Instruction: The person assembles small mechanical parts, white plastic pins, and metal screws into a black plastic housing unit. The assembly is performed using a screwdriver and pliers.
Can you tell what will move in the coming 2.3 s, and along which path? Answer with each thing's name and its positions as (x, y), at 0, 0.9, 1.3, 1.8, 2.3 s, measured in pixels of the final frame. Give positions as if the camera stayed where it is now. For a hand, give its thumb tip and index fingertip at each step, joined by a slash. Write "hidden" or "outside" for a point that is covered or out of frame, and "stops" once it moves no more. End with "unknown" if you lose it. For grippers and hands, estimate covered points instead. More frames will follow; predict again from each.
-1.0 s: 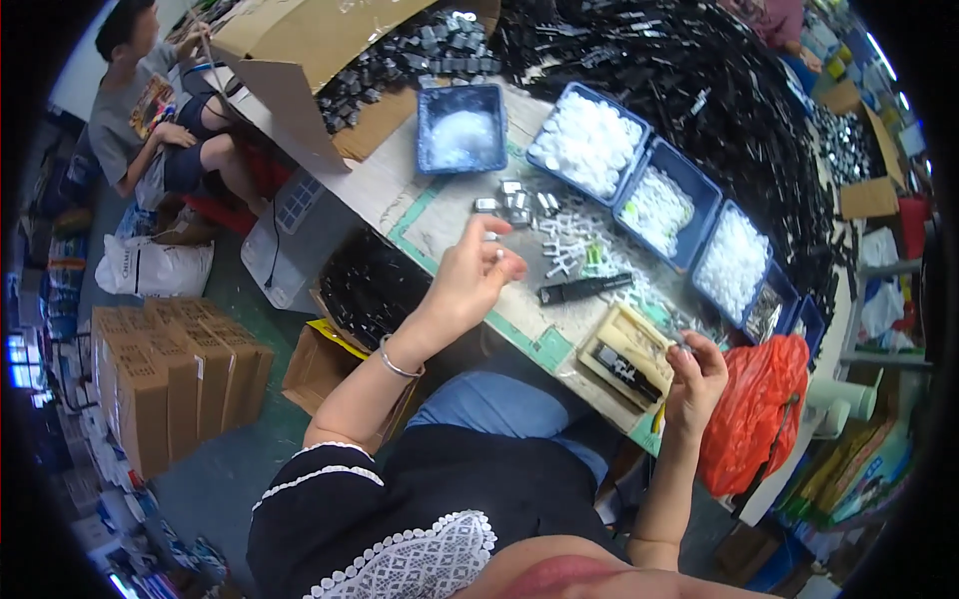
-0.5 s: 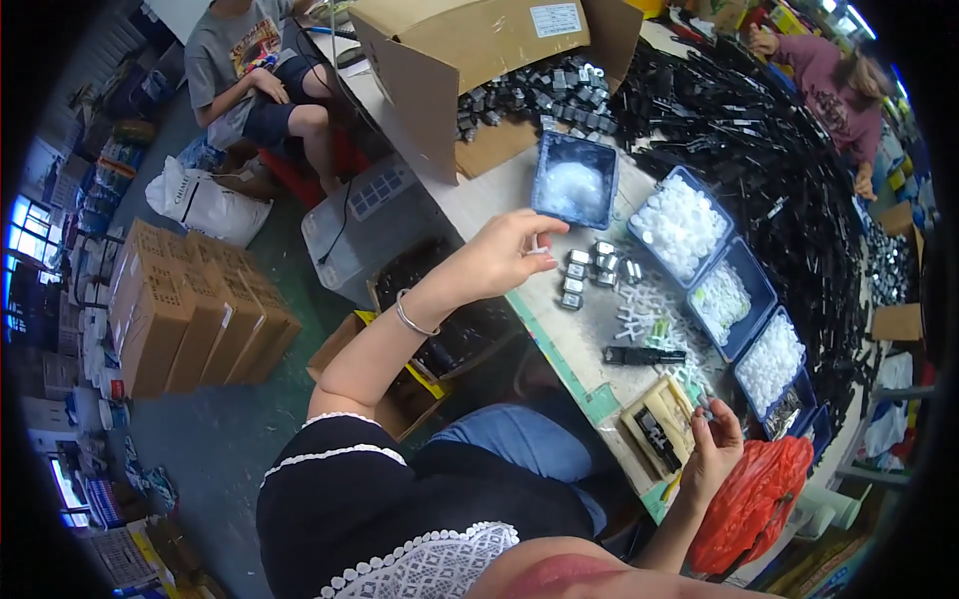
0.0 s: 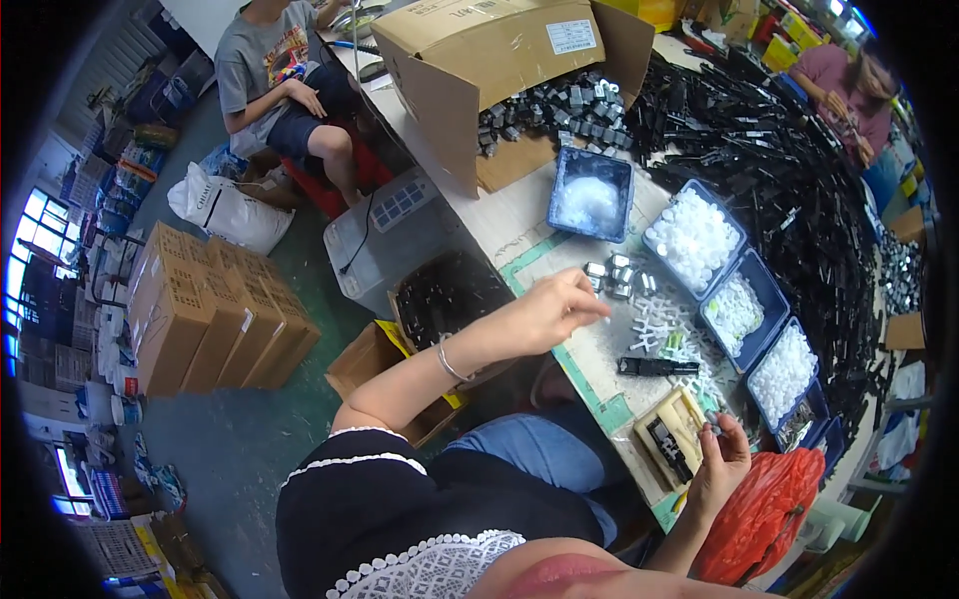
white plastic pin: (602, 310) hidden hidden (686, 395) (667, 452)
small gray plastic cylinder: (715, 427) (713, 431) (723, 429) (702, 416) (678, 472)
left hand: (592, 317)/(600, 310) (582, 206)/(586, 207) (629, 258)/(631, 253) (676, 381)/(682, 372) (651, 447)/(665, 438)
right hand: (706, 436)/(723, 418) (703, 438)/(721, 422) (706, 433)/(728, 415) (686, 435)/(710, 414) (671, 493)/(689, 481)

